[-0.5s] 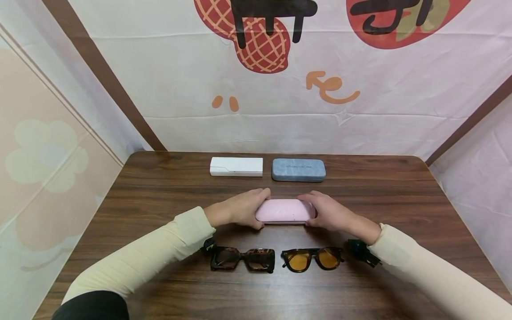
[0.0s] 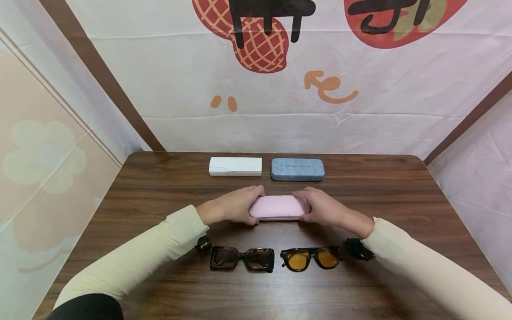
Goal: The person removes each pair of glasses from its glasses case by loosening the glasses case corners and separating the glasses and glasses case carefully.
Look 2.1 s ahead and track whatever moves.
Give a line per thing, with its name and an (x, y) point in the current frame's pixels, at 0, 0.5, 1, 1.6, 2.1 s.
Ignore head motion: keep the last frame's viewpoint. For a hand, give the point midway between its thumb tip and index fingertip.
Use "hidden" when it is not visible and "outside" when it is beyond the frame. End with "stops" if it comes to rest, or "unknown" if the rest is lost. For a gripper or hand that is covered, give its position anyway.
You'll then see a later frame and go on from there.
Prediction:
pink glasses case: (279, 207) (264, 199) (245, 192) (235, 189) (235, 189)
left hand: (250, 211) (236, 202) (218, 194) (209, 191) (209, 191)
right hand: (285, 205) (271, 196) (254, 189) (243, 187) (242, 187)

